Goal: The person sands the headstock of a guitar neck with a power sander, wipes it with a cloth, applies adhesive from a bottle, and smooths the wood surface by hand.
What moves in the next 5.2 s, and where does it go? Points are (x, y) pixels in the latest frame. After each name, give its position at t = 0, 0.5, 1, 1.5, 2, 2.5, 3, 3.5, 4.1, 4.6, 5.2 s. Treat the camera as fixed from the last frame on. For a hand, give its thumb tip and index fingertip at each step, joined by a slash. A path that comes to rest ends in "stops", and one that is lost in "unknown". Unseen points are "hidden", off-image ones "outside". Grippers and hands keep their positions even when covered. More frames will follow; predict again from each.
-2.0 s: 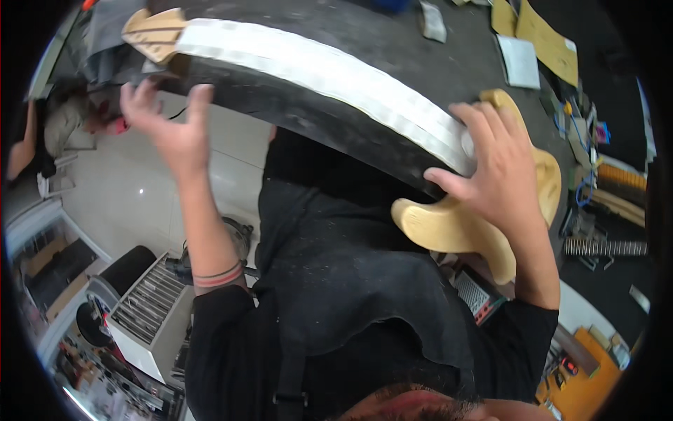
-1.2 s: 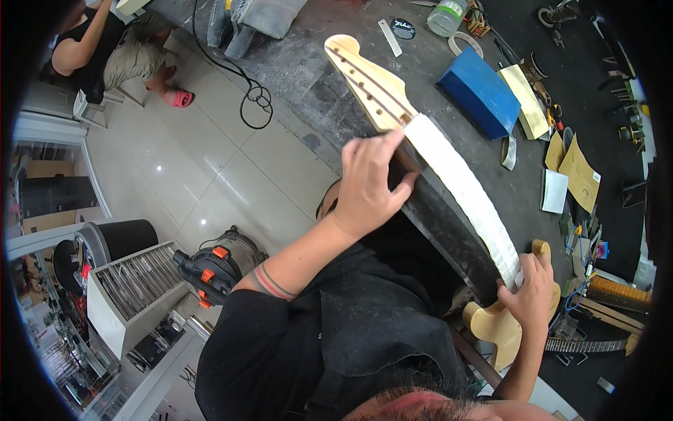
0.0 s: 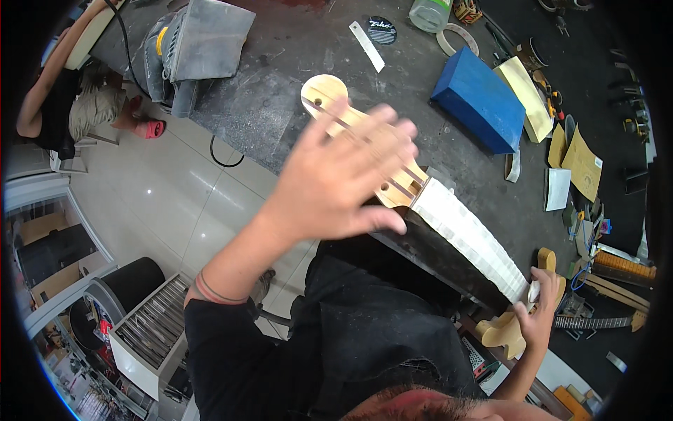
gray power sander: (200, 44) (200, 44) (200, 44) (200, 44) (200, 44) (200, 44) (204, 49) (156, 41) (351, 75) (388, 109) (389, 125)
small white cloth: (533, 292) (526, 270) (416, 170) (421, 176) (453, 307) (452, 325) (492, 248) hidden hidden hidden hidden
wooden guitar with taped fretboard: (484, 246) (484, 246) (484, 246) (484, 246) (484, 246) (484, 246) (484, 246) (471, 235) (461, 241) (455, 245) (460, 241)
left hand: (408, 224)/(404, 144) (491, 310)/(520, 284) (384, 211)/(407, 191) (386, 199)/(407, 177) (289, 196)/(299, 190) (198, 13)/(200, 36) (168, 28)/(181, 36) unknown
right hand: (514, 302)/(534, 274) (532, 280)/(522, 218) (465, 261)/(493, 214) (468, 257)/(488, 211) (460, 302)/(459, 295) (441, 315)/(439, 312) (480, 254)/(496, 229) (457, 251)/(470, 209) (458, 254)/(472, 206) (460, 256)/(467, 215) (461, 254)/(472, 215)

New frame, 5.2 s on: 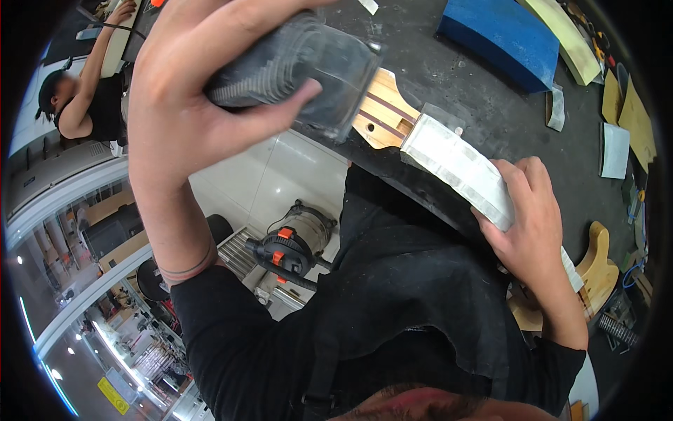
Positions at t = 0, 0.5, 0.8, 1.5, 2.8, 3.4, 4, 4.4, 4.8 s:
gray power sander: (300, 76) (228, 153) (357, 133) (435, 131) (467, 161) (434, 155) (461, 184) (461, 187) (438, 167)
wooden guitar with taped fretboard: (497, 198) (515, 214) (512, 213) (507, 209) (509, 208) stops
left hand: (300, 71)/outside (177, 38)/outside (284, 64)/outside (324, 64)/outside (321, 32)/outside (303, 32)/outside (311, 59)/outside (344, 81)/(361, 16) (362, 88)/(387, 25)
right hand: (489, 213)/(498, 166) (512, 236)/(520, 194) (502, 234)/(520, 195) (495, 230)/(515, 192) (498, 225)/(519, 191) stops

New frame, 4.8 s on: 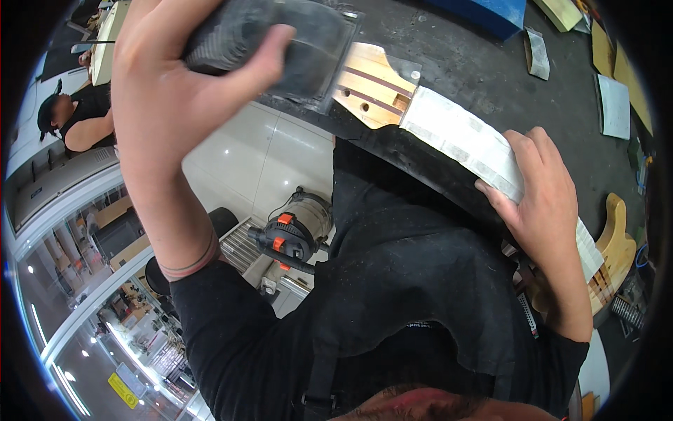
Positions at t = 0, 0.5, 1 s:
gray power sander: (279, 46) (306, 67) (335, 85)
left hand: (289, 38)/outside (306, 33)/outside (338, 53)/outside

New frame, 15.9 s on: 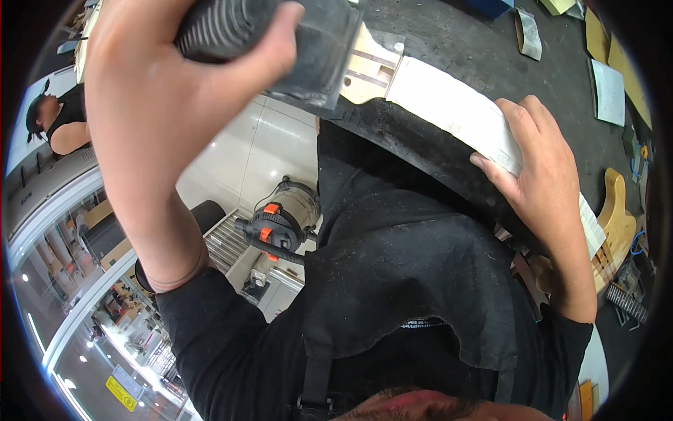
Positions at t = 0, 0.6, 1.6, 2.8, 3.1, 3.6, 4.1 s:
gray power sander: (279, 44) (352, 27) (273, 27) (263, 19) (207, 13) (210, 15) (211, 20)
left hand: (289, 16)/outside outside outside outside outside stops

